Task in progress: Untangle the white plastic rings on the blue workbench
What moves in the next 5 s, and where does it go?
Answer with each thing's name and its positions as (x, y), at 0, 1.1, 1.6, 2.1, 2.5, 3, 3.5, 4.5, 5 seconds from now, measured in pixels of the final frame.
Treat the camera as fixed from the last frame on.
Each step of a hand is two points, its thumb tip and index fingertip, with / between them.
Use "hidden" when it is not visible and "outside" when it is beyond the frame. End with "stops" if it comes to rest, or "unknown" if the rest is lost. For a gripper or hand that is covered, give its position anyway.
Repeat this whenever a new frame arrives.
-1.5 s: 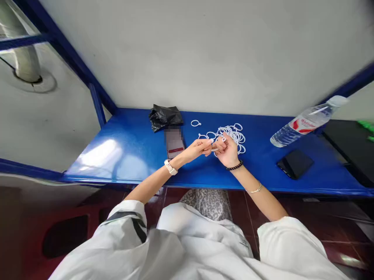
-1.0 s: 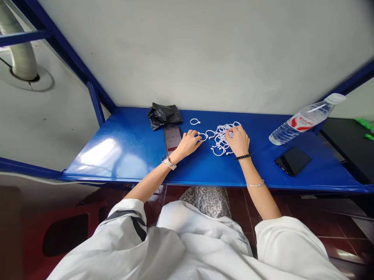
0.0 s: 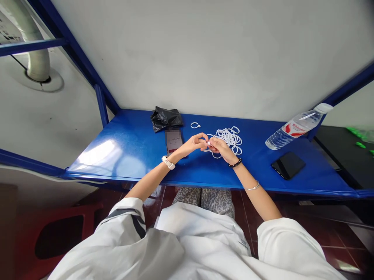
white plastic ring: (195, 125) (195, 125) (212, 139) (214, 144) (214, 142) hidden hidden hidden hidden
white plastic ring: (206, 146) (224, 138) hidden hidden hidden hidden hidden hidden hidden
left hand: (212, 144)/(209, 143) (197, 138)/(200, 130) (206, 142)/(211, 139) (218, 142)/(210, 147) (214, 136)/(201, 147) (199, 149)/(196, 132) (184, 154)/(172, 131) (216, 146)/(216, 148) (206, 148)/(205, 147)
right hand: (210, 140)/(211, 147) (220, 134)/(220, 138) (216, 141)/(214, 140) (206, 147)/(209, 152) (218, 131)/(221, 148) (232, 126)/(231, 136) (212, 142)/(210, 143) (217, 141)/(215, 142) (202, 154)/(197, 158)

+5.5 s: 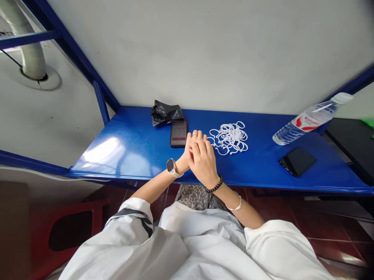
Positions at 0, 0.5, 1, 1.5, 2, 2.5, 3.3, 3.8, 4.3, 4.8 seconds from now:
right hand: (187, 150)/(183, 144) (187, 166)/(184, 160) (197, 150)/(196, 154) (218, 137)/(216, 137) (213, 141)/(213, 141) (213, 140)/(213, 141) (213, 141)/(212, 141) (212, 143)/(211, 145) (212, 143)/(211, 143) (214, 139)/(212, 138)

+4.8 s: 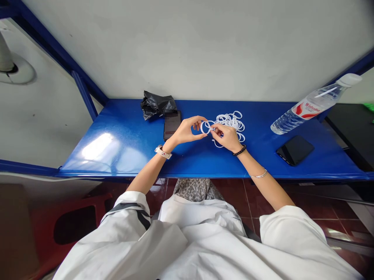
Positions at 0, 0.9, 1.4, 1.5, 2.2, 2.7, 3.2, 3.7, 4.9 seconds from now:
left hand: (209, 135)/(208, 123) (207, 137)/(205, 128) (209, 136)/(209, 125) (208, 135)/(208, 124) (209, 137)/(209, 124) (208, 131)/(210, 120) (208, 129)/(211, 118) (206, 129)/(212, 117) (207, 123)/(215, 127)
right hand: (210, 130)/(209, 130) (212, 130)/(213, 134) (212, 131)/(214, 135) (212, 131)/(213, 133) (211, 131)/(210, 132) (207, 135)/(211, 137) (207, 134)/(208, 134) (209, 134)/(205, 136) (209, 140)/(208, 144)

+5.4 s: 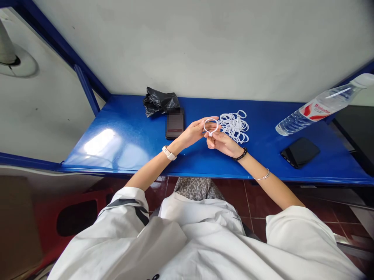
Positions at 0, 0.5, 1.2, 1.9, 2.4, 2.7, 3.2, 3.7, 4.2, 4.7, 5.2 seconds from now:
white plastic ring: (211, 126) (212, 129) (212, 129) (213, 130) (214, 132) (214, 133) (212, 132) (210, 125) (197, 127) (193, 126) (190, 125)
left hand: (208, 120)/(218, 118) (210, 121)/(219, 123) (210, 121)/(218, 123) (212, 120)/(219, 124) (213, 123)/(220, 126) (210, 127)/(219, 127) (210, 127)/(219, 126) (212, 127)/(215, 119) (198, 128)/(200, 127) (195, 128)/(197, 127) (203, 132)/(207, 130)
right hand: (210, 133)/(206, 138) (210, 136)/(209, 141) (211, 137)/(213, 144) (212, 139)/(211, 143) (214, 142)/(213, 146) (214, 143)/(213, 147) (213, 141)/(214, 148) (214, 127)/(211, 137) (219, 126)/(214, 123) (214, 132)/(210, 132) (212, 134)/(213, 133)

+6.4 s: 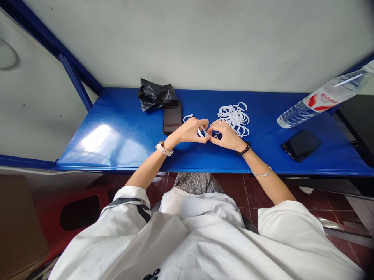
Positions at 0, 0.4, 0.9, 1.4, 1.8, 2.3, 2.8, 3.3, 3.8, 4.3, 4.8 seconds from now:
white plastic ring: (202, 132) (202, 130) (204, 125) (204, 126) (203, 125) (205, 126) (204, 126) (204, 123) (207, 119) (209, 121) (206, 122)
left hand: (209, 137)/(204, 133) (215, 134)/(204, 133) (214, 128)/(206, 130) (214, 128)/(204, 132) (213, 128)/(204, 130) (211, 132)/(205, 126) (210, 131)/(205, 126) (208, 126)/(207, 120) (212, 121)/(209, 118) (213, 121)/(210, 121) (211, 120)/(207, 125)
right hand: (207, 136)/(209, 137) (207, 134)/(210, 138) (208, 131)/(211, 135) (206, 135)/(208, 140) (206, 133)/(210, 139) (210, 127)/(208, 129) (210, 125)/(206, 125) (209, 122)/(205, 121) (213, 116)/(210, 117) (214, 117)/(213, 119) (211, 118)/(213, 124)

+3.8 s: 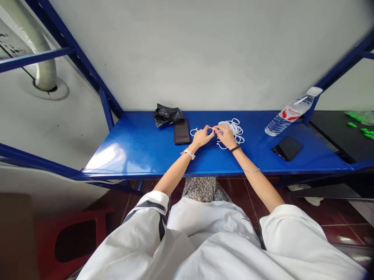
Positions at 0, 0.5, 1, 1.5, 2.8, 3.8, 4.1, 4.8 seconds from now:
left hand: (214, 133)/(211, 131) (215, 133)/(212, 134) (213, 132)/(210, 137) (213, 135)/(209, 135) (213, 125)/(214, 127) stops
right hand: (215, 129)/(212, 130) (216, 129)/(215, 132) (214, 130)/(215, 134) (214, 133)/(212, 135) (211, 134)/(211, 137) stops

